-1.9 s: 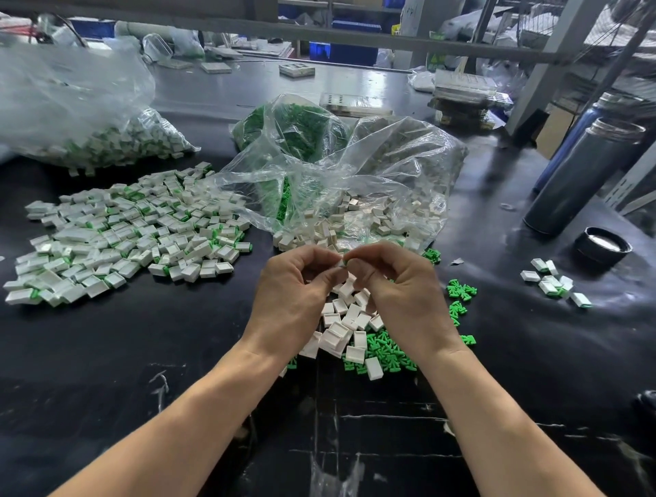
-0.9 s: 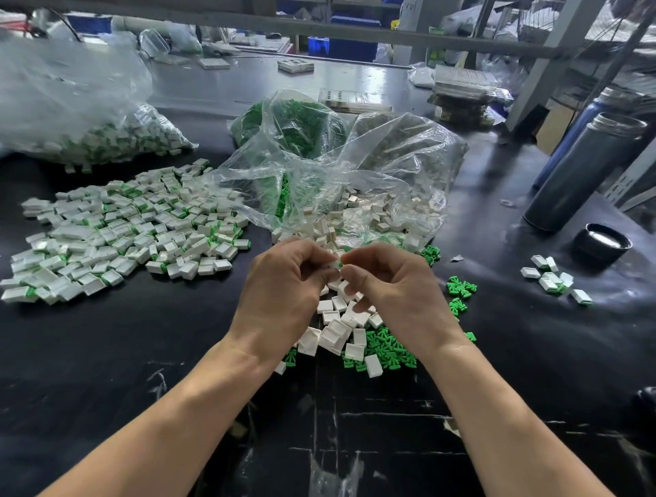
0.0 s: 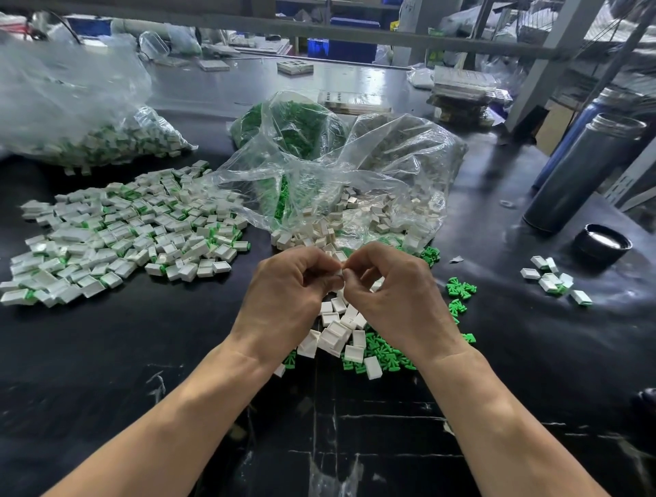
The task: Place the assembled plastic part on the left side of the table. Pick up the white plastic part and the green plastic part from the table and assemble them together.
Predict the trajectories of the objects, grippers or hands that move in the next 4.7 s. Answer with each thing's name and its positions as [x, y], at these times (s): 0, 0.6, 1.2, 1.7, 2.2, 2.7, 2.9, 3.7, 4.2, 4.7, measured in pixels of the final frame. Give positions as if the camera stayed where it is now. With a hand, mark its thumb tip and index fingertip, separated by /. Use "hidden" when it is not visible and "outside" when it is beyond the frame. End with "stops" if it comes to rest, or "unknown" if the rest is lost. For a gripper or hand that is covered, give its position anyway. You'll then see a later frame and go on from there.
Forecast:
white plastic housing: [326, 307] [326, 307] [326, 307] [328, 308] [324, 310] [328, 275] [329, 263] [336, 263] [332, 265] [332, 276]
green plastic clip: hidden hidden hidden hidden hidden [375, 265] [353, 266] [345, 260] [341, 264] [340, 276]
left hand: [338, 281]/[343, 271] [268, 267]/[267, 264] [304, 278]/[303, 275] [332, 310]/[333, 301] [328, 311]/[328, 300] [328, 284]/[328, 271] [329, 276]/[330, 254] [336, 270]/[334, 262] [338, 275]/[337, 266] [332, 285]/[339, 277]
right hand: [345, 274]/[347, 272] [398, 248]/[397, 271] [382, 298]/[397, 301] [385, 298]/[396, 300] [384, 296]/[393, 300] [375, 263]/[380, 257] [356, 269]/[359, 261] [349, 265]/[353, 261] [345, 269]/[348, 268] [342, 281]/[341, 281]

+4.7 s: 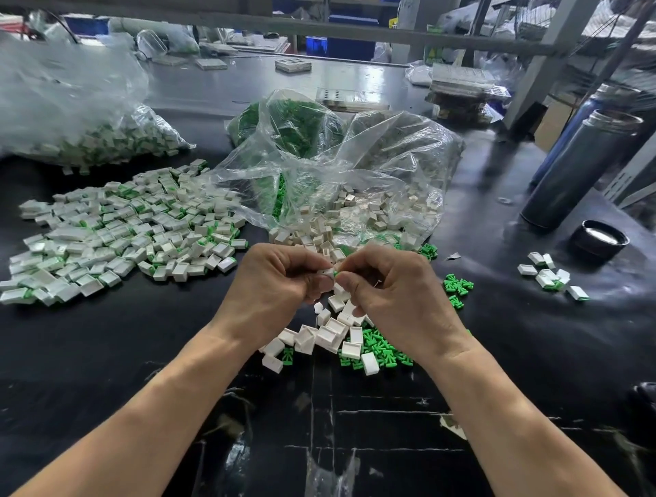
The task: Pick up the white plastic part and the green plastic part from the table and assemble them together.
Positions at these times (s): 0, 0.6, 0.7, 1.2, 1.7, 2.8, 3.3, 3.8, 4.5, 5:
white plastic housing: [328, 273] [331, 260] [334, 258] [333, 259] [349, 259] [354, 263] [357, 265] [358, 265] [356, 262] [333, 251]
green plastic clip: [336, 273] [339, 257] [341, 258] [341, 257] [355, 256] [360, 261] [363, 263] [363, 264] [349, 257] [340, 252]
left hand: [329, 282]/[335, 274] [337, 269]/[341, 261] [337, 264]/[342, 257] [336, 266]/[336, 259] [340, 256]/[357, 255] [363, 268]/[361, 263] [364, 272]/[362, 269] [363, 273]/[362, 271] [361, 271]/[361, 270] [337, 261]/[333, 251]
right hand: [339, 277]/[338, 278] [344, 265]/[339, 262] [349, 264]/[341, 258] [353, 246]/[343, 267] [364, 223]/[324, 278] [366, 235]/[331, 286] [366, 236]/[329, 270] [366, 244]/[320, 241] [366, 246]/[321, 241] [350, 245]/[345, 251]

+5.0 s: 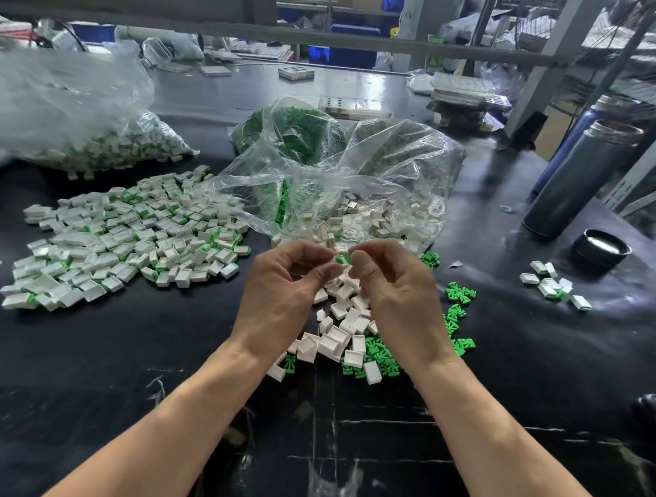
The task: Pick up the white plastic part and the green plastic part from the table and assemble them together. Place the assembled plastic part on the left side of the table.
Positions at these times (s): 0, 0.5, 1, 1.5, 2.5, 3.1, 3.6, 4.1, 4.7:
white plastic housing: [337, 259] [339, 271] [343, 273] hidden hidden [212, 282] stops
green plastic clip: [343, 260] hidden hidden hidden hidden [220, 277] stops
white plastic housing: [320, 296] [320, 296] [320, 296] [320, 296] [320, 296] [317, 294] [315, 299] [336, 265] [336, 271]
green plastic clip: hidden hidden hidden hidden hidden hidden [390, 315] [359, 262] [345, 271]
left hand: [341, 268]/[336, 259] [340, 280]/[340, 269] [340, 282]/[344, 271] [317, 276]/[317, 270] [216, 254]/[219, 250] [324, 296]/[331, 290] [320, 298]/[317, 293] [337, 275]/[341, 258] [340, 284]/[338, 264]
right hand: [353, 253]/[349, 259] [341, 273]/[341, 267] [346, 274]/[347, 273] [351, 265]/[349, 264] [384, 271]/[380, 275] [390, 306]/[389, 303] [391, 314]/[398, 315] [362, 267]/[362, 254] [349, 278]/[345, 271]

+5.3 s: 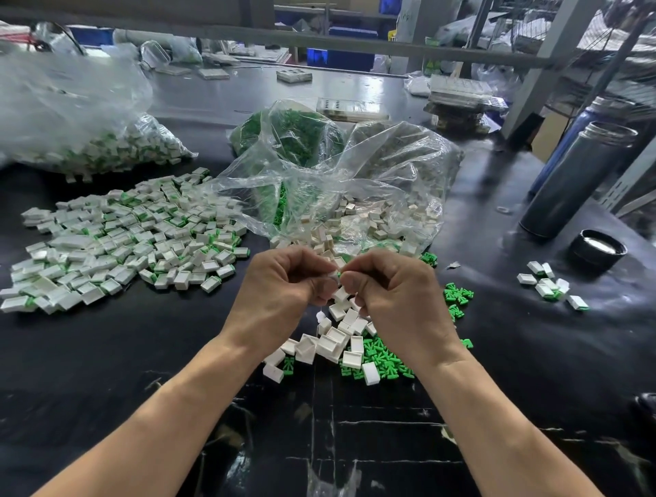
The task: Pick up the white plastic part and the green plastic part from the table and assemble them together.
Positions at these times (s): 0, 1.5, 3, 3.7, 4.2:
white plastic housing: [334, 275] [359, 274] [360, 268] hidden hidden
green plastic clip: [339, 274] [365, 274] hidden hidden hidden
left hand: [334, 285]/[336, 273] [362, 279]/[362, 271] [366, 274]/[364, 269] [289, 270]/[287, 265] [205, 242]/[200, 237]
right hand: [345, 278]/[342, 277] [368, 241]/[334, 284] [370, 250]/[327, 256] [359, 256]/[357, 274] [365, 260]/[363, 279]

